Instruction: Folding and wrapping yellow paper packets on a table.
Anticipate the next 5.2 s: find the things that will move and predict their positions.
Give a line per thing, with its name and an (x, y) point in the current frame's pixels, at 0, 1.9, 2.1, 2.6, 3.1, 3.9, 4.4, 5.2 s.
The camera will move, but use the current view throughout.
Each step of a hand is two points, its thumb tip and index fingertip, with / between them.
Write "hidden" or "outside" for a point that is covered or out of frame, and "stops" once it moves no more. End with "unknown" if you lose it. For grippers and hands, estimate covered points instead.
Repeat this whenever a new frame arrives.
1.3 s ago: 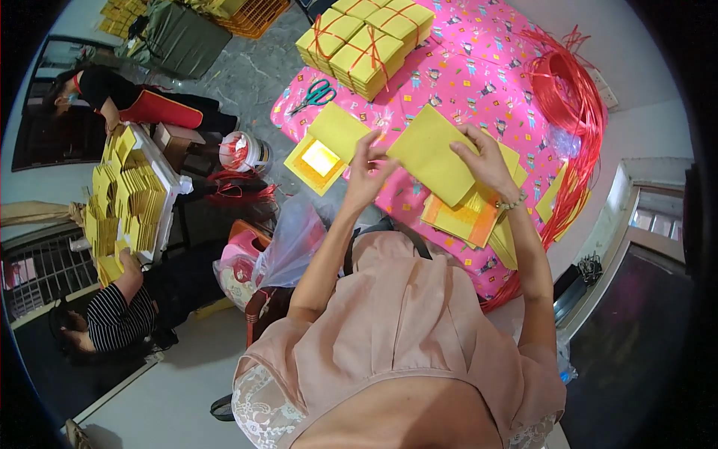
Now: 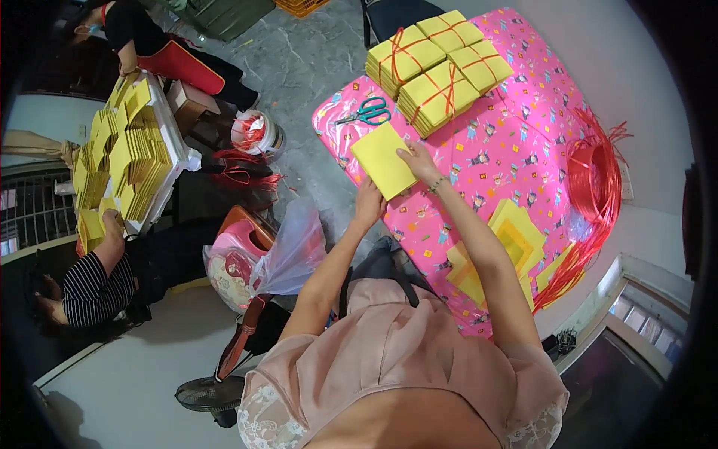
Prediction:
left hand: (384, 195)/(387, 181) (386, 190)/(370, 162) (384, 189)/(370, 161) (386, 182)/(377, 157) (458, 294)/(470, 281) (460, 286)/(467, 273) (457, 269)/(483, 257) (497, 226)/(502, 201)
right hand: (392, 151)/(393, 148) (391, 153)/(398, 148) (420, 161)/(421, 154) (498, 281)/(499, 275) (479, 302)/(489, 292) (487, 296)/(489, 293) (495, 292)/(497, 293) (513, 253)/(512, 253)

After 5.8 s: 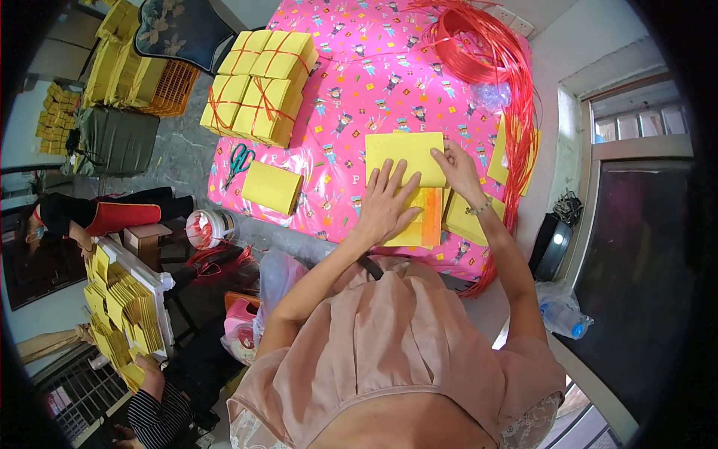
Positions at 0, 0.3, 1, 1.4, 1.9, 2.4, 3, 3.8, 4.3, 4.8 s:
yellow joss paper packet: (405, 158) (405, 160) (401, 161) (401, 161) (402, 160) (403, 160) (403, 158) (313, 170) (269, 188) (273, 186)
left hand: (417, 210)/(418, 174) (419, 211)/(418, 177) (418, 212)/(418, 176) (417, 213)/(417, 176) (414, 213)/(414, 177) (405, 209)/(403, 172) (384, 181)/(366, 153) (301, 186)/(286, 182) (263, 201)/(251, 200) (267, 196)/(255, 195)
right hand: (433, 151)/(439, 155) (431, 154)/(441, 151) (403, 144)/(403, 133) (403, 144)/(403, 133) (421, 183)/(428, 180) (421, 185)/(428, 183) (420, 186)/(421, 171) (408, 191)/(407, 171) (415, 199)/(413, 184) (417, 200)/(414, 184)

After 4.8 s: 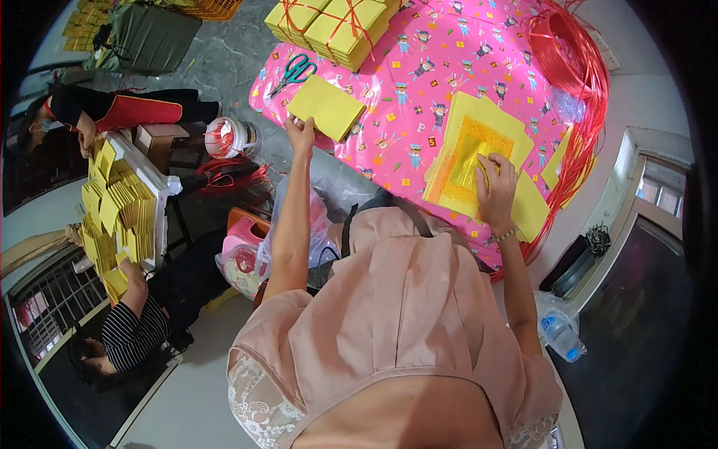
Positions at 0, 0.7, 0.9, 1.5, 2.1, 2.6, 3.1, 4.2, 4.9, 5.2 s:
yellow joss paper packet: (476, 157) (476, 157) (476, 157) (472, 156) (473, 156) (473, 154) (477, 149) (478, 128) stops
left hand: (311, 116)/(297, 112) (307, 116)/(285, 116) (315, 118)/(292, 107) (452, 213)/(458, 197) (450, 208)/(454, 193) (451, 206)/(463, 181) (448, 178)/(460, 164) (476, 185)/(490, 149) unknown
right hand: (478, 171)/(482, 155) (487, 198)/(488, 187) (481, 216)/(487, 200) (480, 218)/(485, 212) (483, 209)/(484, 208) (483, 208)/(489, 202) (491, 186)/(497, 167) (504, 132)/(511, 141) (502, 120)/(512, 103) (487, 117)/(491, 104)

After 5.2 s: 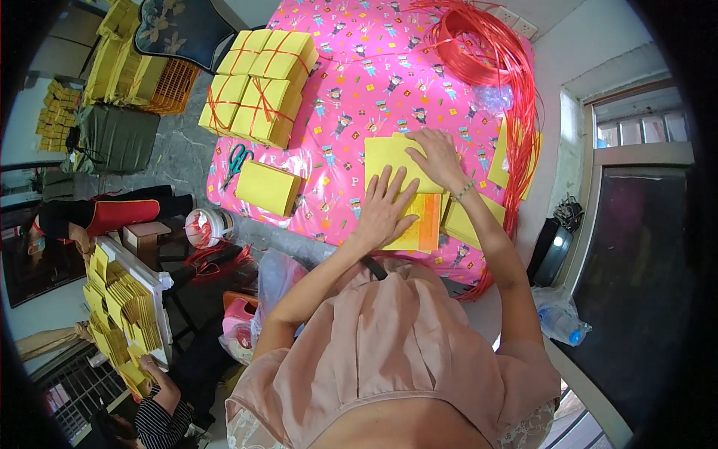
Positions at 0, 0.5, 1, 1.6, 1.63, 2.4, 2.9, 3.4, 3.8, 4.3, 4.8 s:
yellow joss paper packet: (403, 164) (402, 164) (402, 164) (403, 165) (403, 165) (401, 158) (338, 165) (266, 184) (271, 184) stops
right hand: (409, 150)/(410, 135) (408, 151)/(408, 136) (419, 191)/(425, 187) (418, 194)/(424, 190) (418, 194)/(424, 190) (417, 185)/(420, 173) (408, 194)/(406, 179) (423, 199)/(418, 190) stops

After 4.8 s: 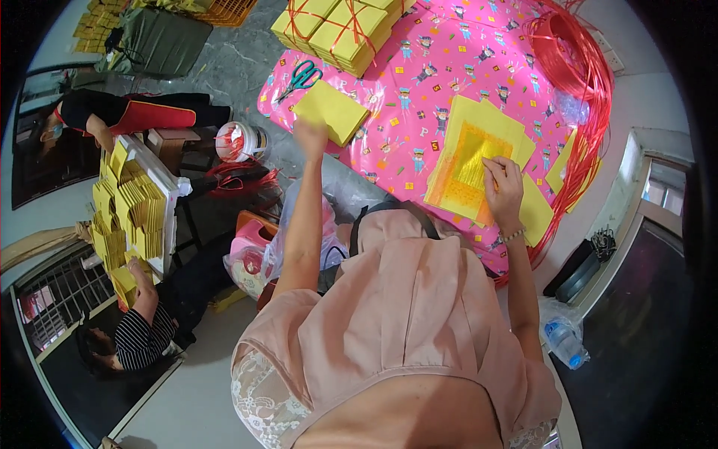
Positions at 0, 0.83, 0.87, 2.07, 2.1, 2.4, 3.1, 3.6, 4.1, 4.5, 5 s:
yellow joss paper packet: (476, 159) (476, 159) (476, 159) (475, 159) (475, 158) (479, 152) (485, 133) (482, 133) (480, 132) (483, 134) (479, 130)
left hand: (320, 122)/(302, 119) (373, 131)/(369, 114) (388, 139)/(386, 125) (455, 211)/(464, 193) (456, 210)/(465, 193) (458, 194)/(464, 183) (470, 172)/(488, 143) (477, 185)/(492, 149) (476, 182)/(491, 148) (478, 184)/(493, 150) (475, 182)/(486, 145)
right hand: (488, 170)/(487, 160) (482, 223)/(488, 200) (481, 223)/(487, 201) (488, 211)/(490, 206) (488, 212)/(490, 206) (490, 201)/(497, 185) (504, 146)/(512, 160) (504, 124)/(517, 108) (486, 121)/(490, 107) (488, 123)/(492, 110) (487, 116)/(496, 103)

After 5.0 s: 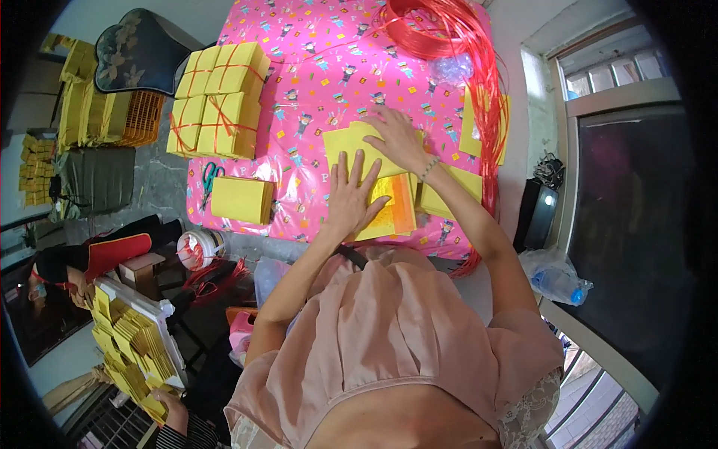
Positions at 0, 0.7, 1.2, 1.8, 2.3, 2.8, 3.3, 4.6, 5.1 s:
yellow joss paper packet: (365, 152) (364, 150) (369, 148) (365, 155) (344, 150) (230, 208) (239, 204) stops
yellow joss paper packet: (392, 208) (392, 208) (392, 208) (392, 208) (392, 208) (392, 208) (392, 208) (392, 208) (370, 185)
left hand: (387, 198)/(378, 161) (388, 201)/(378, 163) (382, 197)/(373, 161) (359, 186)/(351, 175) (356, 158)/(347, 151) (241, 212)/(228, 211) (245, 209)/(233, 207) (237, 211)/(214, 209) (342, 223)/(341, 207)
right hand: (366, 135)/(368, 118) (382, 172)/(390, 169) (386, 173)/(390, 169) (388, 175)/(387, 161) (377, 177)/(371, 162) (393, 186)/(389, 168) (401, 194)/(395, 176) (409, 231)/(404, 211) (406, 224)/(408, 219)

